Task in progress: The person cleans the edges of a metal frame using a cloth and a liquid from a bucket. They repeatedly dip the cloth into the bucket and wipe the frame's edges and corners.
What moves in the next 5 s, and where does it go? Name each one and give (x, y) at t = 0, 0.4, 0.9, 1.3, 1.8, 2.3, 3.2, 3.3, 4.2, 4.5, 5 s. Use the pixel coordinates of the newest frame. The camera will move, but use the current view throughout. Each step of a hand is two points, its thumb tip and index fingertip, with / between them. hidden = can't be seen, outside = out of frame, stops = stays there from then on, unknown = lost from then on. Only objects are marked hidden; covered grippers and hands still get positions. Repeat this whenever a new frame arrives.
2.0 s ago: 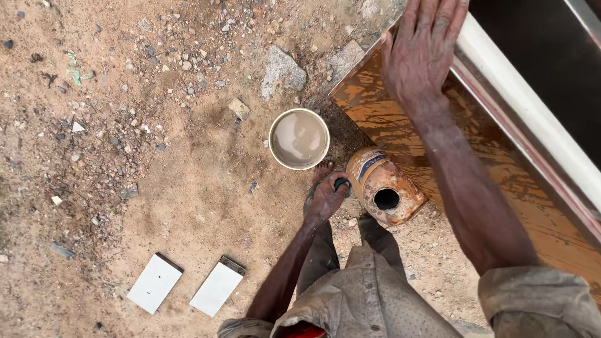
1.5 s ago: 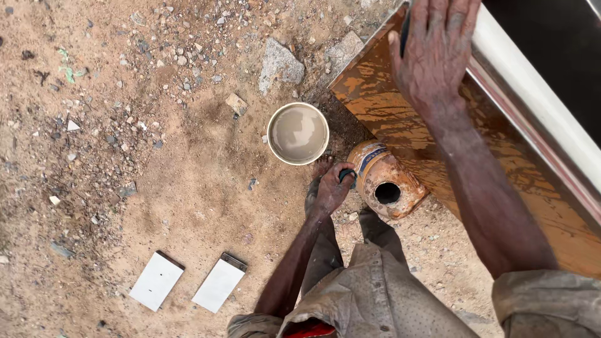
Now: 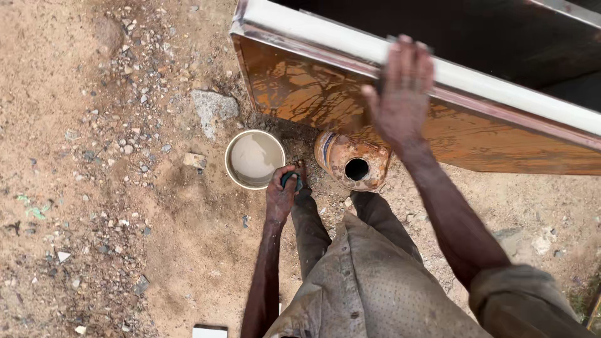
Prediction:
dark green cloth: (291, 180) (299, 169) (322, 157) (427, 150) (440, 144) (452, 139) (381, 203) (376, 210) (357, 188) (346, 188) (317, 177)
gray sandpaper piece: (404, 54) (496, 91) outside (530, 114) (564, 133) (585, 167) (430, 94) (504, 122) (541, 113) (309, 22) (270, 0)
left hand: (294, 177)/(294, 169) (301, 169)/(302, 159) (330, 155)/(331, 141) (431, 145)/(449, 133) (454, 149)/(475, 146) (444, 141)/(462, 144) (382, 207)/(386, 196) (378, 213)/(382, 203) (360, 191)/(361, 179) (350, 190)/(349, 178) (320, 178)/(320, 168)
right hand: (362, 85)/(396, 47) (302, 74)/(330, 34) (554, 132)/(593, 121) (495, 127)/(523, 107) (509, 146)/(563, 132) (533, 161)/(580, 157) (421, 137)/(422, 102) (479, 154)/(488, 124) (512, 149)/(512, 119) (303, 72)/(284, 29) (290, 70)/(278, 20)

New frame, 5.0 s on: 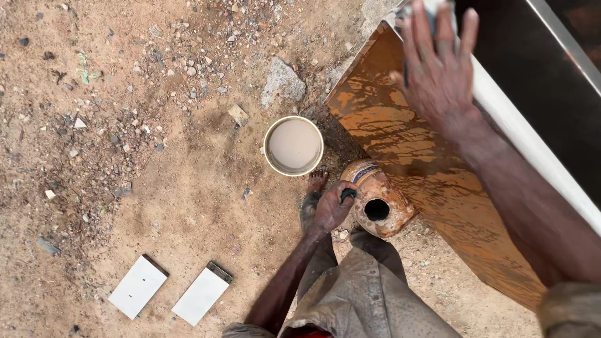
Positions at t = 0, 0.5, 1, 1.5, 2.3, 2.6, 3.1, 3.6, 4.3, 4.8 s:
dark green cloth: (348, 195) (358, 189) (349, 194) (337, 190) (347, 197) (359, 221) (403, 241) (414, 248) (424, 252) (423, 239)
gray sandpaper piece: (424, 19) (426, 26) (484, 112) (505, 162) (557, 266) outside outside (589, 280) (587, 300) (563, 276)
left hand: (351, 197)/(356, 189) (360, 194)/(363, 184) (352, 197)/(358, 188) (340, 193)/(346, 185) (351, 197)/(358, 192) (361, 222)/(369, 216) (408, 244)/(414, 237) (414, 251)/(422, 247) (426, 255)/(432, 249) (426, 242)/(433, 236)
right hand: (398, 87)/(418, 40) (396, 74)/(421, 28) (429, 123)/(465, 80) (459, 177)/(492, 150) (509, 251)/(565, 262) outside (598, 314)/outside (545, 277)/(599, 270) (556, 305)/outside (546, 284)/(595, 275)

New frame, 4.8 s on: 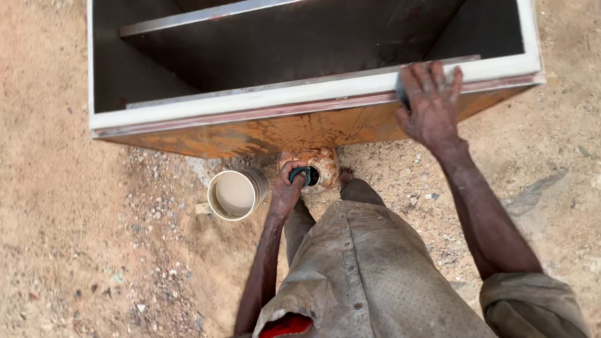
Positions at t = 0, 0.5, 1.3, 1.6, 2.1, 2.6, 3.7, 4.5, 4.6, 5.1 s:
dark green cloth: (300, 176) (235, 164) (166, 124) (167, 122) (162, 127) (153, 137) (126, 156) stops
gray sandpaper piece: (409, 89) (339, 76) (172, 91) (173, 92) (211, 91) (239, 97) (479, 85) (506, 82) (469, 88) (460, 89)
left hand: (303, 175)/(305, 166) (232, 157)/(233, 152) (158, 113)/(172, 118) (160, 109)/(171, 117) (156, 113)/(167, 118) (145, 121)/(153, 124) (101, 132)/(120, 130) (104, 139)/(111, 139) (106, 140)/(111, 133) (106, 132)/(115, 128)
right hand: (412, 106)/(420, 67) (341, 97)/(338, 68) (189, 108)/(174, 80) (196, 103)/(180, 77) (215, 107)/(203, 78) (246, 112)/(230, 79) (462, 108)/(477, 64) (479, 100)/(497, 69) (466, 108)/(476, 66) (462, 113)/(469, 69)

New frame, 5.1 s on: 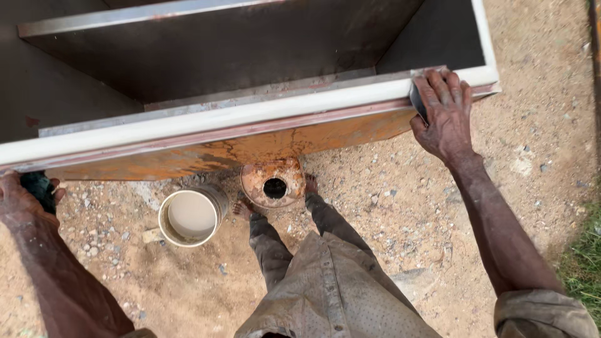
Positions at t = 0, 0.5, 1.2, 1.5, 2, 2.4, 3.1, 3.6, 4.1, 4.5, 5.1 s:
dark green cloth: (39, 190) (53, 180) (73, 153) (83, 141) (91, 136) (89, 136) (100, 188) (138, 194) (141, 208) (152, 222) (171, 231)
gray sandpaper piece: (422, 96) (437, 85) (109, 103) (90, 93) (159, 91) (126, 98) (104, 122) (63, 123) (120, 122) (105, 123) (130, 129)
left hand: (7, 163)/(20, 156) (20, 155)/(30, 156) (55, 134)/(76, 141) (74, 124)/(92, 132) (80, 122)/(98, 129) (75, 124)/(95, 129) (82, 178)/(100, 172) (123, 190)/(139, 184) (131, 202)/(145, 195) (144, 214)/(155, 210) (165, 220)/(172, 218)
right hand: (424, 118)/(429, 77) (424, 105)/(434, 63) (134, 119)/(94, 85) (126, 109)/(93, 81) (163, 107)/(127, 74) (157, 110)/(116, 76) (115, 159)/(77, 115) (83, 150)/(53, 105) (131, 142)/(101, 97) (101, 148)/(89, 106) (125, 169)/(112, 130)

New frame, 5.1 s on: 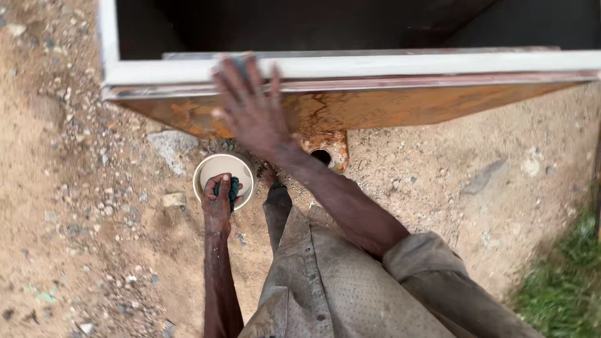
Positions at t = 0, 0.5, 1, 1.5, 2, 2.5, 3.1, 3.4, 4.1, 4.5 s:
dark green cloth: (228, 190) (259, 188) (327, 155) hidden hidden hidden hidden hidden hidden (290, 186)
gray sandpaper piece: (239, 71) hidden hidden hidden (484, 70) (518, 85) (552, 63) (536, 67) (423, 71) (479, 65)
left hand: (225, 178)/(228, 177) (261, 175)/(261, 175) (341, 153)/(336, 148) (346, 127)/(361, 128) (337, 125)/(356, 127) (343, 122)/(357, 124) (335, 121)/(348, 122) (333, 123)/(347, 123) (343, 131)/(361, 124) (299, 182)/(297, 175)
right hand: (221, 114)/(226, 69) (548, 65)/(577, 53) (543, 57)/(559, 56) (529, 52)/(551, 56) (470, 61)/(503, 55) (505, 82)/(524, 87) (538, 42)/(556, 65) (526, 44)/(537, 69) (429, 59)/(455, 74) (453, 59)/(489, 71)

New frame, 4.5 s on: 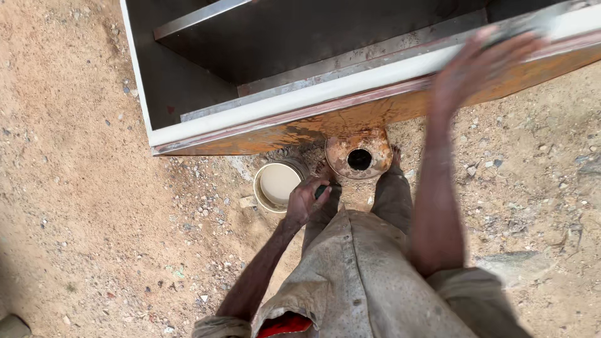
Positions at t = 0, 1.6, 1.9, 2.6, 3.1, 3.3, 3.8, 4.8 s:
dark green cloth: (321, 192) (304, 204) (301, 198) (284, 213) (290, 189) (283, 191) (216, 150) hidden
gray sandpaper piece: (521, 30) (197, 129) (176, 118) (287, 180) (298, 173) (284, 183) (309, 176) (323, 180)
left hand: (329, 189)/(327, 181) (305, 197)/(305, 196) (299, 193)/(301, 189) (279, 206)/(278, 206) (286, 180)/(283, 180) (279, 184)/(278, 184) (230, 150)/(216, 149) (243, 95)/(235, 89)
right hand: (479, 33)/(540, 32) (207, 157)/(186, 124) (209, 129)/(170, 112) (286, 181)/(282, 175) (285, 179)/(292, 169) (279, 187)/(284, 181) (303, 177)/(303, 171) (323, 182)/(319, 173)

